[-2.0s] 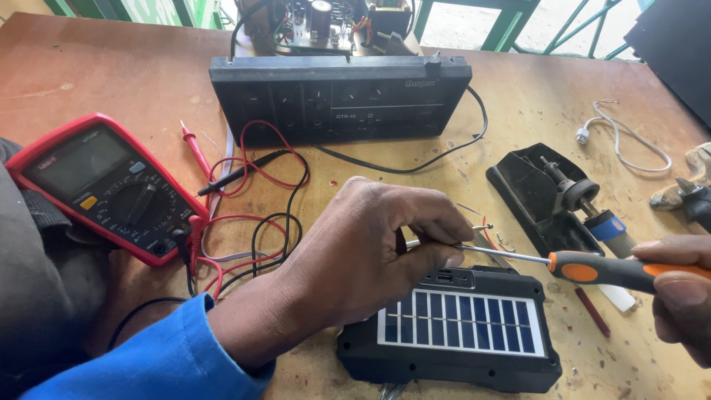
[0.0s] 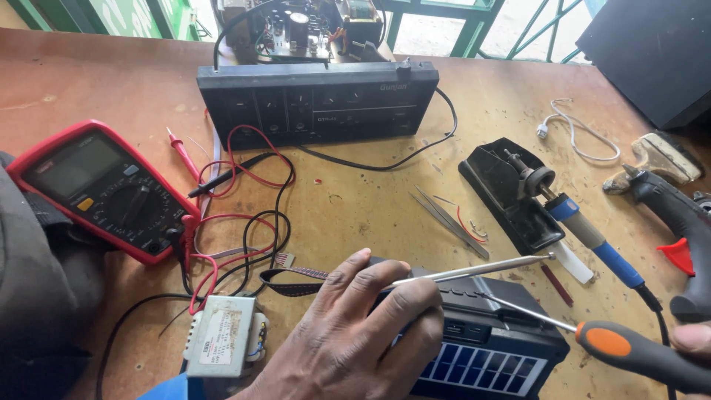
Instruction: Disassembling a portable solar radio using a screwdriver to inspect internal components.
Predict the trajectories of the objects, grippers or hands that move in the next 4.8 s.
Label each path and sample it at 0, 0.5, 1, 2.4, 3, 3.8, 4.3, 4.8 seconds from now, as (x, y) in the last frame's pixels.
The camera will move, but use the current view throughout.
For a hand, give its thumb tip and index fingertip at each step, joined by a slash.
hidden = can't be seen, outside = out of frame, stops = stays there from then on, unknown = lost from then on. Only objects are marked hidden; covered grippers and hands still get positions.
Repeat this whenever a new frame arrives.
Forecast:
black portable solar radio: (455, 336) (450, 339) (447, 341) (422, 314) stops
orange and grey screwdriver: hidden hidden (601, 355) (518, 222) (503, 211) (510, 220) (513, 218) (508, 213)
left hand: (421, 322)/(431, 327) (419, 329)/(422, 318) (452, 387)/(434, 307) (423, 381)/(396, 281) stops

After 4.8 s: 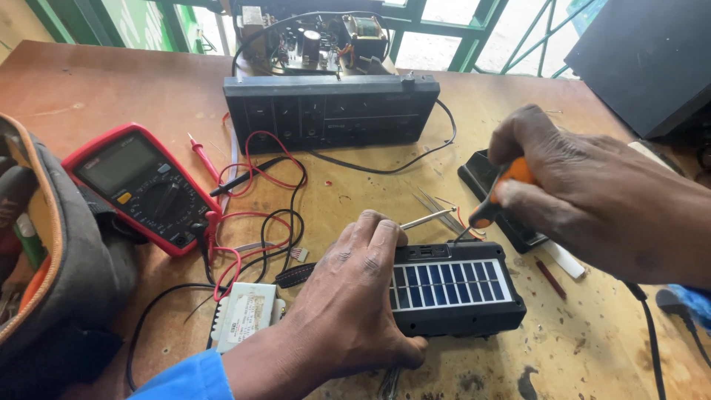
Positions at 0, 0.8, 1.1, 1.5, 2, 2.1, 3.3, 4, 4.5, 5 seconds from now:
orange and grey screwdriver: (497, 200) (494, 204) (494, 204) (491, 201) (610, 190) (610, 208) (565, 232) (535, 246) (533, 253) (523, 262)
left hand: (424, 349)/(399, 262) (422, 352)/(394, 264) (421, 352)/(394, 265) (422, 351)/(395, 263) (426, 343)/(400, 255) (426, 342)/(402, 257) (430, 280)/(420, 219) (412, 259)/(407, 257) (410, 259)/(404, 259) (408, 268)/(393, 283)
right hand: (495, 186)/(505, 171) (501, 190)/(507, 175) (497, 178)/(503, 166) (472, 166)/(489, 189) (592, 177)/(605, 189) (596, 196)/(600, 206) (611, 220)/(591, 214) (570, 237)/(549, 222) (569, 245)/(554, 231) (546, 262)/(542, 234)

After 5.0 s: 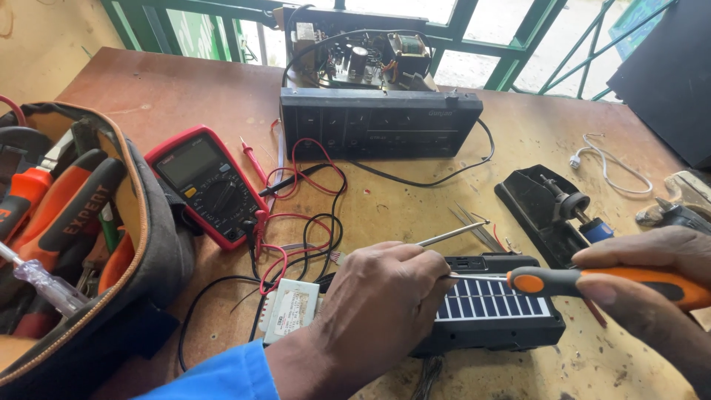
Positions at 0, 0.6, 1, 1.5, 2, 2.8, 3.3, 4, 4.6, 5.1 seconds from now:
orange and grey screwdriver: (567, 282) (570, 283) (570, 281) (557, 281) (588, 272) (565, 296) (481, 227) (462, 209) stops
left hand: (453, 278)/(437, 291) (451, 280)/(423, 287) (449, 279)/(422, 289) (445, 279)/(416, 287) (440, 371)/(417, 274) (427, 300)/(440, 270) (442, 352)/(422, 268) (440, 355)/(414, 267) (437, 358)/(422, 257) (426, 345)/(426, 241)
right hand: (592, 284)/(587, 256) (599, 282)/(592, 260) (596, 278)/(592, 260) (579, 293)/(581, 257) (611, 283)/(601, 253) (584, 321)/(587, 278) (489, 241)/(477, 202) (472, 210)/(462, 184) (438, 187)/(469, 198) (458, 182)/(463, 181)

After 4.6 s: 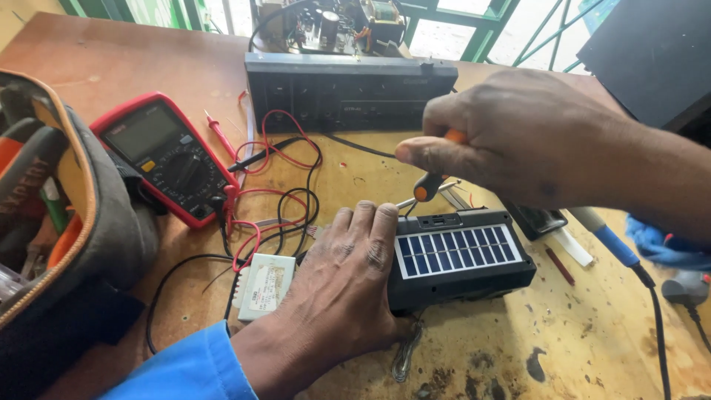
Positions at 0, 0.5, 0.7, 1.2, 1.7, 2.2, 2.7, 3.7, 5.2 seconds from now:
black portable solar radio: (433, 260) (435, 261) (438, 261) (436, 264) (436, 262) (437, 262) (437, 261) (438, 265) (401, 209)
left hand: (415, 327)/(397, 227) (403, 315)/(401, 210) (391, 311)/(404, 206) (388, 312)/(404, 209) (390, 313)/(404, 208) (393, 314)/(402, 208) (391, 315)/(400, 206) (395, 316)/(398, 208) (29, 240)/(36, 252)
right hand: (410, 151)/(443, 163) (430, 143)/(437, 145) (405, 148)/(443, 142) (423, 141)/(464, 151) (439, 167)/(442, 133) (417, 146)/(435, 127) (417, 163)/(420, 137) (419, 131)/(436, 168) outside

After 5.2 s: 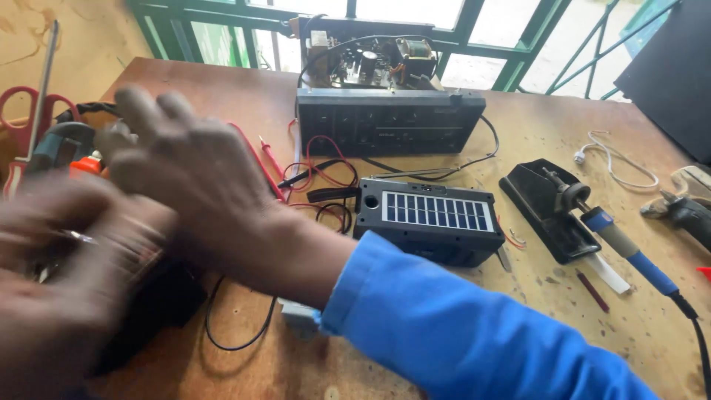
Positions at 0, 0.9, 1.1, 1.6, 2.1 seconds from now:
black portable solar radio: (427, 220) (427, 220) (458, 212) (421, 211) (392, 231)
metal tweezers: (503, 258) (503, 258) (503, 247) (509, 150) (164, 94)
left hand: (130, 230)/(132, 241) (353, 193)/(333, 174) (464, 233)/(459, 200) (476, 184)/(470, 139) (179, 130)/(179, 126)
right hand: (104, 163)/(121, 154) (504, 188)/(501, 191) (488, 215)/(491, 213) (504, 144)/(512, 155) (251, 138)/(271, 160)

